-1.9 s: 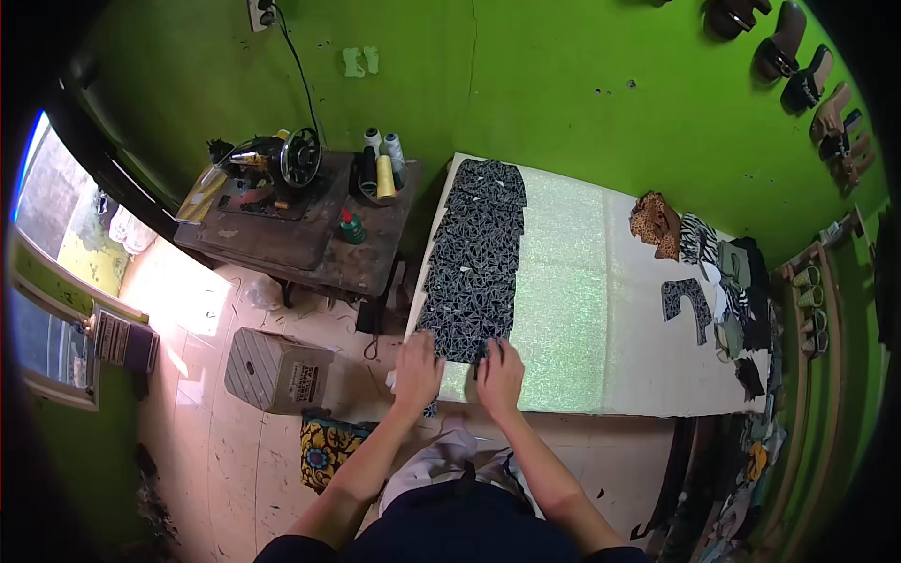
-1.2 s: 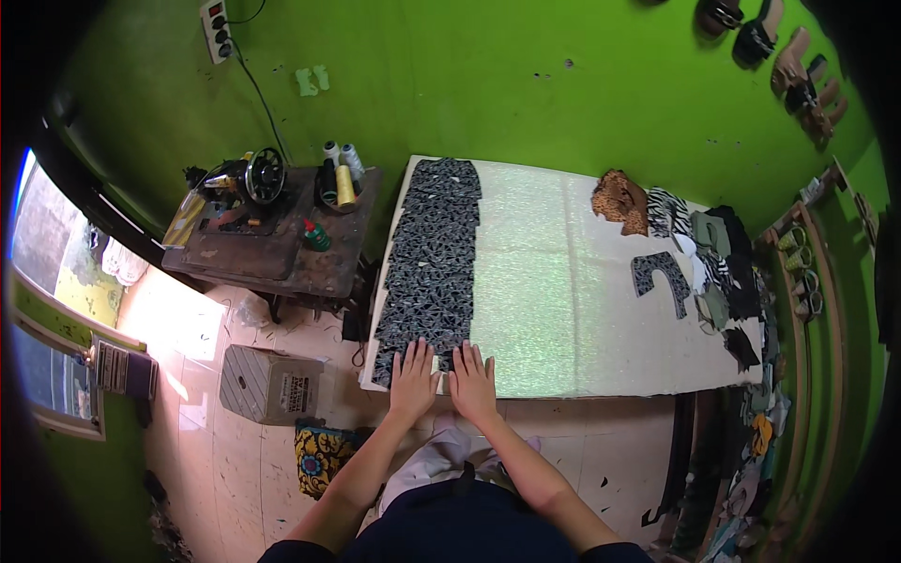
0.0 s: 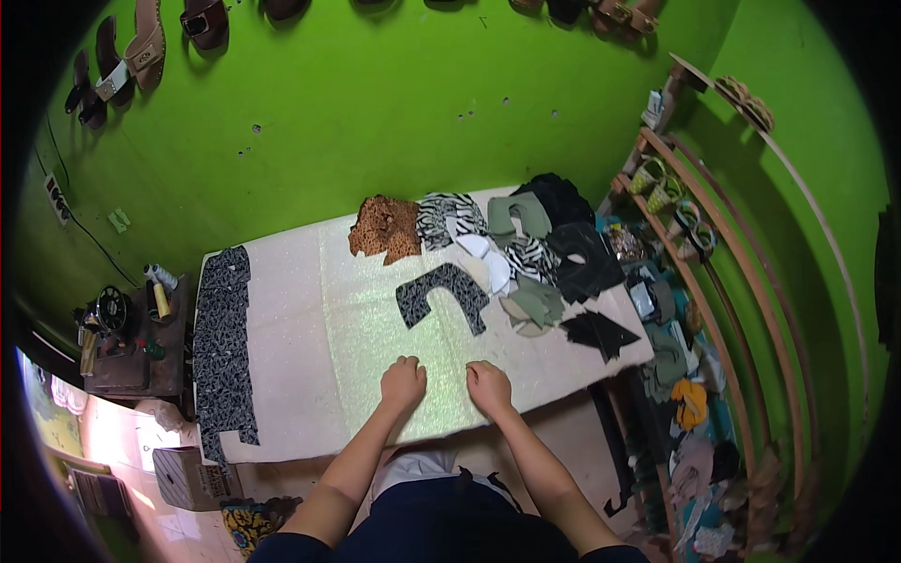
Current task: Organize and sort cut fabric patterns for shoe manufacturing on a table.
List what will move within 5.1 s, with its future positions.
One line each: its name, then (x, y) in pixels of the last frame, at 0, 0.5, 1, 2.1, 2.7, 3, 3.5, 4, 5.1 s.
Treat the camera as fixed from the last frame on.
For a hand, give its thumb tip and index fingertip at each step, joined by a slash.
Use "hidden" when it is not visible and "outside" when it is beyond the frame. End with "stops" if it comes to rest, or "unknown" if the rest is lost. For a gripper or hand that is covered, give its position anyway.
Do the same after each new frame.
black patterned U-shaped fabric piece: (448, 279) (443, 278) (442, 277) (446, 293) (438, 305) (448, 323) (466, 346) (477, 371) (486, 358)
left hand: (424, 370)/(416, 366) (425, 338)/(399, 322) (422, 326)/(398, 318) (412, 333)/(407, 323) (404, 343)/(378, 332) (431, 349)/(399, 324) (444, 367)/(423, 345) (440, 384)/(430, 372) (482, 383)/(471, 357)
right hand: (470, 370)/(470, 368) (465, 328)/(485, 314) (469, 324)/(476, 319) (482, 332)/(500, 314) (475, 334)/(485, 326) (472, 347)/(465, 330) (482, 349)/(475, 337) (499, 360)/(497, 353) (498, 367)/(495, 353)

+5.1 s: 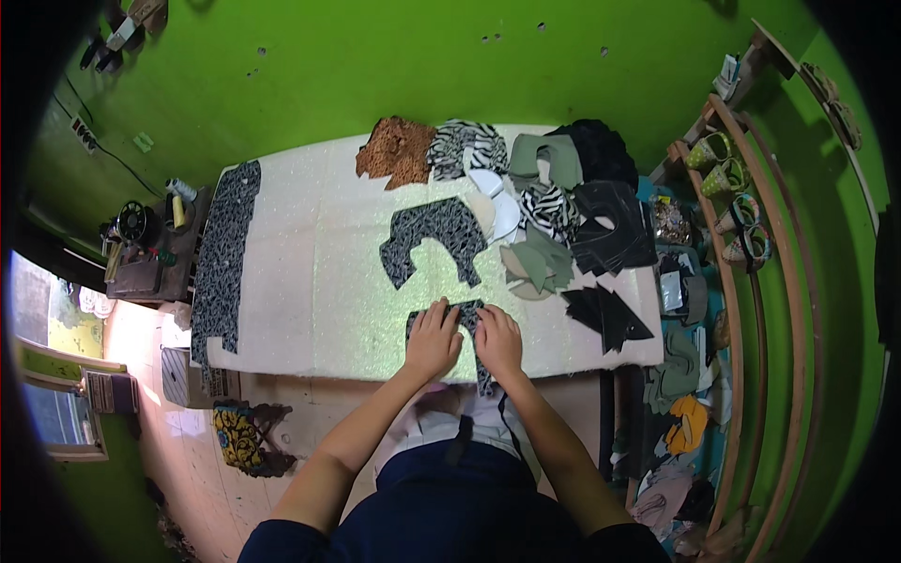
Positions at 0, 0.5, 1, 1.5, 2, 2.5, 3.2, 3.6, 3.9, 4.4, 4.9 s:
black patterned U-shaped fabric piece: (465, 312) (471, 324) (471, 324) (471, 324) (471, 324) (456, 310) (457, 319) (405, 336) (326, 344) (229, 333) (223, 320)
small zebra-print fabric piece: hidden hidden (548, 208) (491, 275) (445, 322) (443, 322) (443, 331) (388, 350) (310, 360) (213, 345) (207, 331)
left hand: (459, 337)/(453, 307) (509, 264)/(507, 238) (522, 235)/(513, 223) (463, 286)/(463, 281) (430, 333)/(425, 335) (427, 335)/(416, 318) (427, 339)/(423, 329) (376, 352)/(363, 340) (311, 365)/(296, 352) (221, 349)/(213, 338) (219, 334)/(211, 321)
right hand: (479, 325)/(480, 309) (533, 223)/(533, 208) (560, 213)/(554, 204) (508, 305)/(500, 293) (467, 330)/(470, 316) (469, 332)/(478, 314) (473, 332)/(487, 320) (430, 348)/(439, 334) (355, 353)/(361, 343) (251, 344)/(261, 332) (247, 332)/(255, 311)

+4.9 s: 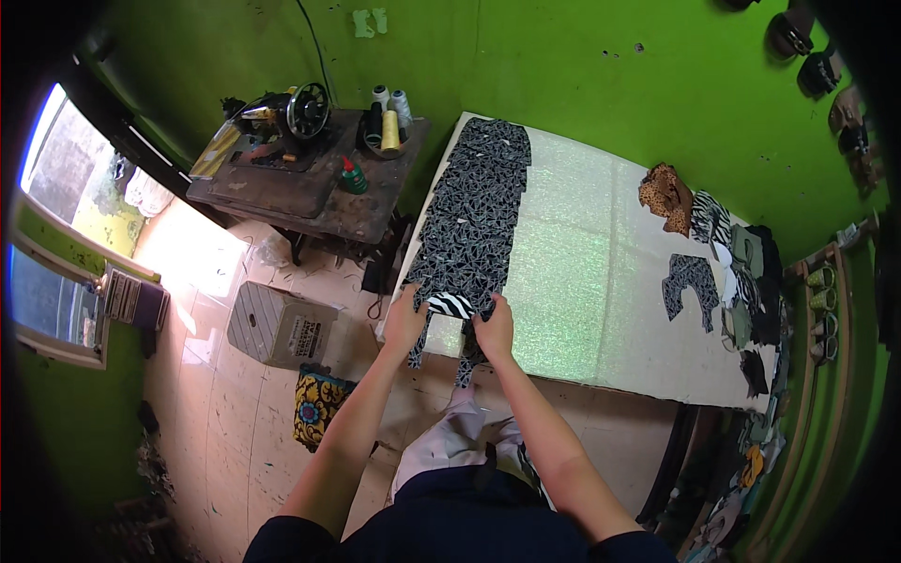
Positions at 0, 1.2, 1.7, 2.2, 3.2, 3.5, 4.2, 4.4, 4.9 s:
black patterned U-shaped fabric piece: (693, 274) (693, 274) (693, 274) (689, 274) (678, 324) (684, 341) stops
left hand: (426, 305)/(415, 285) (464, 323)/(463, 294) (629, 320)/(628, 299) (657, 297)/(654, 276) (657, 335)/(659, 311) (658, 342)/(658, 318) (746, 293)/(746, 278) (750, 292)/(747, 276) (753, 289)/(755, 280)
right hand: (474, 315)/(495, 294) (467, 326)/(480, 295) (646, 321)/(658, 306) (679, 301)/(694, 284) (672, 347)/(682, 325) (664, 347)/(670, 327) (736, 291)/(743, 288) (740, 292)/(743, 288) (750, 303)/(753, 295)

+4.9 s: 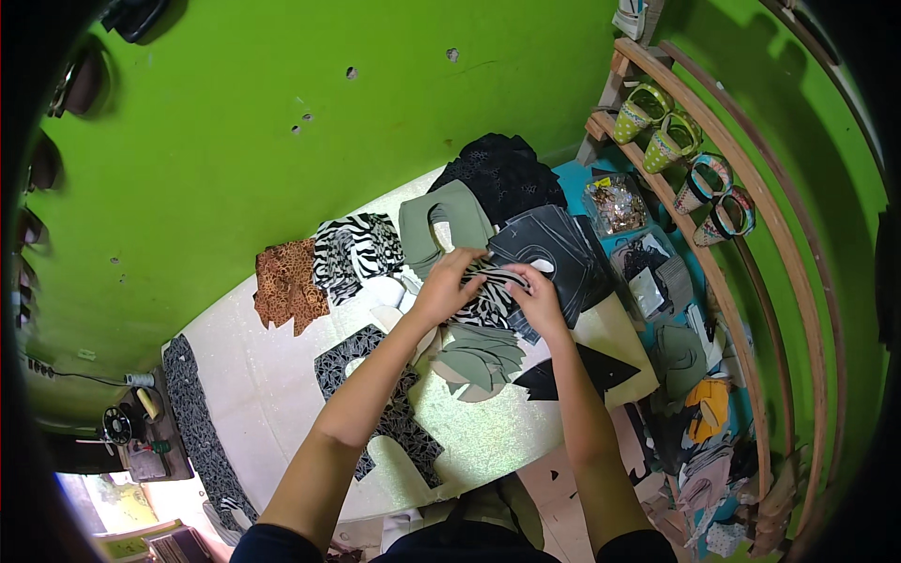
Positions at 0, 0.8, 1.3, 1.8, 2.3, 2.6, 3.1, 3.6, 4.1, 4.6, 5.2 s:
black patterned U-shaped fabric piece: (410, 434) (410, 434) (410, 434) (410, 434) (383, 414) (386, 412) (369, 432) (302, 474) (253, 501) (244, 491) (242, 494)
small zebra-print fabric piece: (494, 274) (372, 423) (377, 431) (376, 432) (376, 433) (379, 430) (362, 449) (298, 490) (248, 513) (239, 503) (236, 505)
left hand: (481, 276)/(482, 254) (367, 430)/(361, 423) (379, 440)/(367, 431) (382, 442)/(369, 429) (382, 441)/(343, 431) (382, 443)/(355, 437) (364, 463)/(350, 459) (296, 498)/(286, 491) (250, 516)/(241, 508) (241, 504)/(229, 494) (243, 510)/(230, 498)
right hand: (505, 286)/(503, 269) (389, 416)/(387, 402) (401, 421)/(397, 410) (403, 421)/(398, 414) (408, 421)/(410, 399) (409, 419)/(417, 400) (390, 435)/(403, 418) (332, 477)/(331, 467) (269, 505)/(273, 496) (260, 495)/(261, 479) (263, 502)/(259, 486)

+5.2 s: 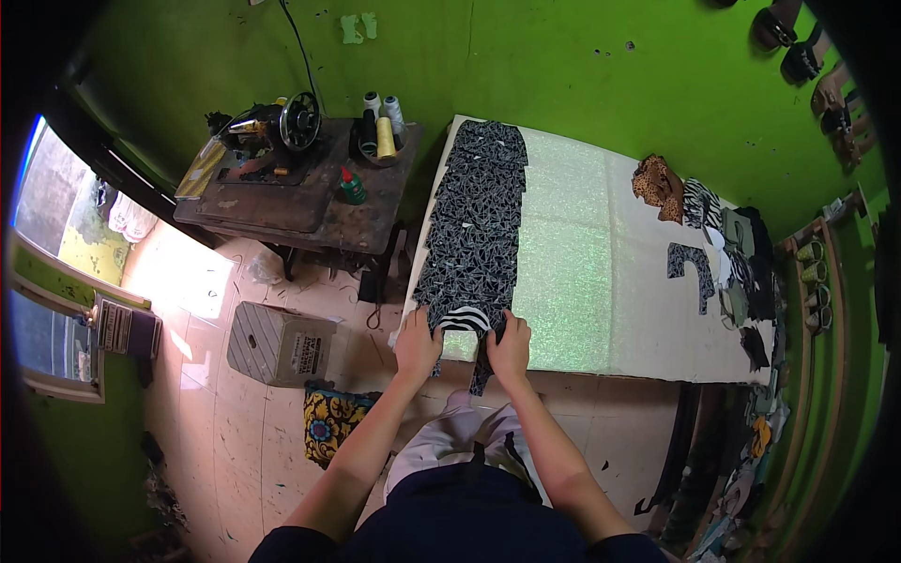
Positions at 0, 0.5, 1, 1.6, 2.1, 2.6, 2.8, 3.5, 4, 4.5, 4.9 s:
black patterned U-shaped fabric piece: (691, 255) (691, 255) (691, 255) (691, 255) (693, 254) (700, 251) (702, 253) (699, 285) (707, 315) (698, 330) (688, 327)
left hand: (438, 331)/(424, 307) (454, 343)/(446, 316) (515, 334)/(512, 308) (662, 294)/(652, 271) (666, 274)/(660, 249) (668, 264)/(665, 257) (669, 266)/(666, 260) (668, 292)/(667, 287) (668, 330)/(664, 326) (662, 344)/(656, 328) (670, 354)/(669, 329)
right hand: (492, 333)/(508, 311) (466, 342)/(476, 314) (521, 329)/(532, 304) (684, 293)/(697, 283) (691, 282)/(698, 275) (703, 278)/(705, 272) (702, 277)/(716, 262) (699, 284)/(700, 275) (720, 321)/(717, 315) (704, 339)/(707, 329) (679, 347)/(688, 329)

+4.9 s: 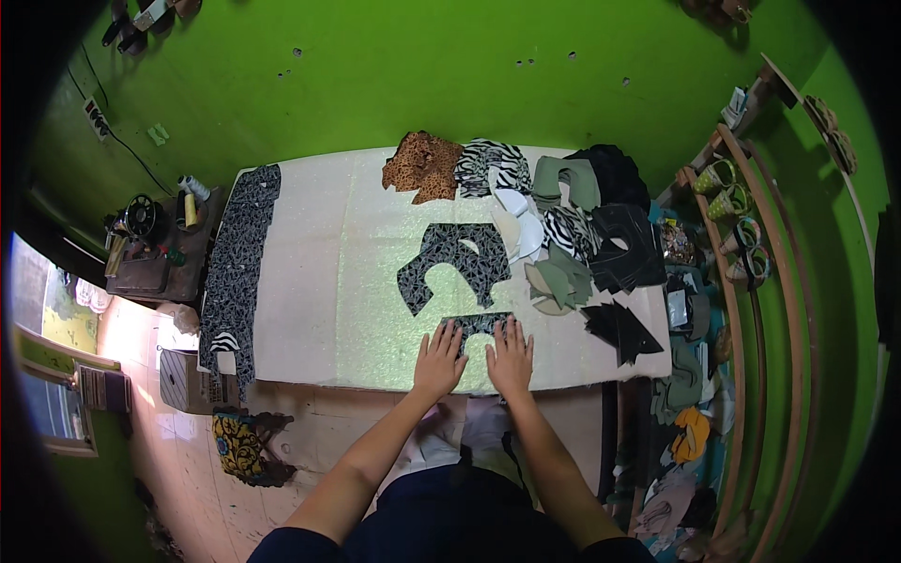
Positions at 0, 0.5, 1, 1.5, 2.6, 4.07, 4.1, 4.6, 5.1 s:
black patterned U-shaped fabric piece: (480, 322) (511, 354) (511, 354) (511, 354) (511, 354) (440, 328) (429, 330) (271, 386) (242, 363)
small zebra-print fabric piece: hidden hidden (574, 240) (578, 234) (478, 333) (430, 341) (421, 343) (279, 390) (243, 356)
left hand: (466, 357)/(457, 328) (525, 315)/(516, 288) (573, 256)/(573, 232) (568, 228)/(561, 236) (459, 340)/(453, 345) (411, 357)/(398, 356) (402, 358)/(389, 356) (263, 407)/(255, 402) (228, 367)/(219, 360)
right hand: (488, 346)/(500, 322) (561, 288)/(573, 267) (582, 264)/(578, 235) (613, 238)/(606, 214) (498, 336)/(503, 325) (460, 343)/(466, 331) (451, 344)/(457, 332) (304, 387)/(307, 372) (265, 353)/(272, 337)

